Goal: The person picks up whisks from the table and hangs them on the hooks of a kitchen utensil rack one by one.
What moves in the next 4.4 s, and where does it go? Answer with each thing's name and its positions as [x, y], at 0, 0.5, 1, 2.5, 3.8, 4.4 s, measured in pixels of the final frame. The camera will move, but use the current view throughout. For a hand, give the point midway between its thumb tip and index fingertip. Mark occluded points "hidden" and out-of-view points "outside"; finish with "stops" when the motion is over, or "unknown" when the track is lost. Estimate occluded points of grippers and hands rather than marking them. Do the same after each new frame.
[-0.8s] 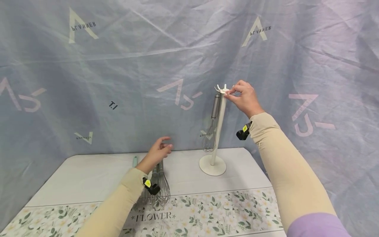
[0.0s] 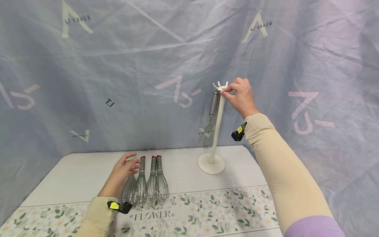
whisk with mint green handle: [130, 182] [130, 182] [130, 182] [120, 166] [135, 143] [153, 133]
left hand: [136, 155] [126, 162] [127, 167] [125, 160] [138, 130] [154, 119]

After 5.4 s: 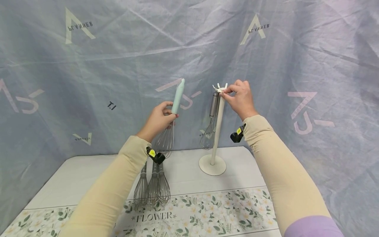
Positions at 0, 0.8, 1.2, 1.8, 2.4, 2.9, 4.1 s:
whisk with mint green handle: [172, 118] [186, 111] [189, 111] [194, 113] [197, 115] [199, 118] [211, 121]
left hand: [177, 109] [191, 106] [195, 106] [199, 108] [201, 111] [203, 114] [210, 135]

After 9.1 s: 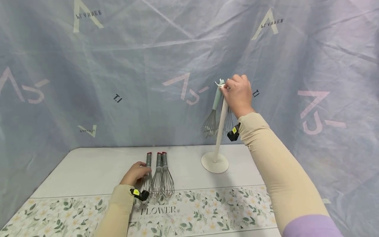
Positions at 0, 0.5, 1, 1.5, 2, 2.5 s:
steel whisk with red cap: [148, 174] [147, 174] [145, 173] [143, 171] [137, 165] [137, 157]
left hand: [148, 168] [148, 166] [147, 164] [143, 163] [137, 155] [138, 145]

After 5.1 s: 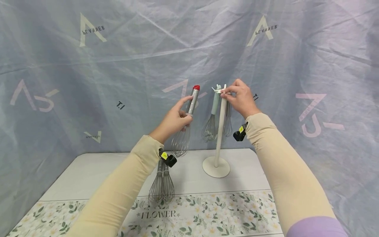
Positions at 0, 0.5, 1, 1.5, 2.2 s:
steel whisk with red cap: [188, 119] [196, 117] [201, 116] stops
left hand: [192, 106] [200, 105] [208, 104] stops

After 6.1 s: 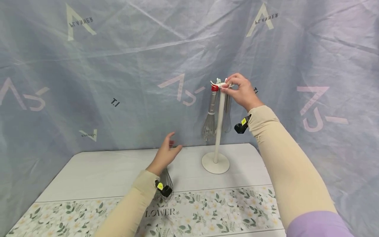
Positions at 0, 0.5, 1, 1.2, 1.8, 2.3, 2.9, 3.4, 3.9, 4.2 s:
steel whisk with red cap: [154, 173] [154, 173] [154, 173] [154, 173] [154, 173] [151, 175] [151, 177] [149, 175] [143, 174] [142, 172]
left hand: [178, 139] [156, 157] [154, 163] [155, 164] [156, 164] [158, 166] [157, 167] [154, 166] [148, 163] [146, 161]
right hand: [224, 89] [222, 90] [219, 89] [218, 88] [217, 87] [217, 87] [219, 88] [223, 90] stops

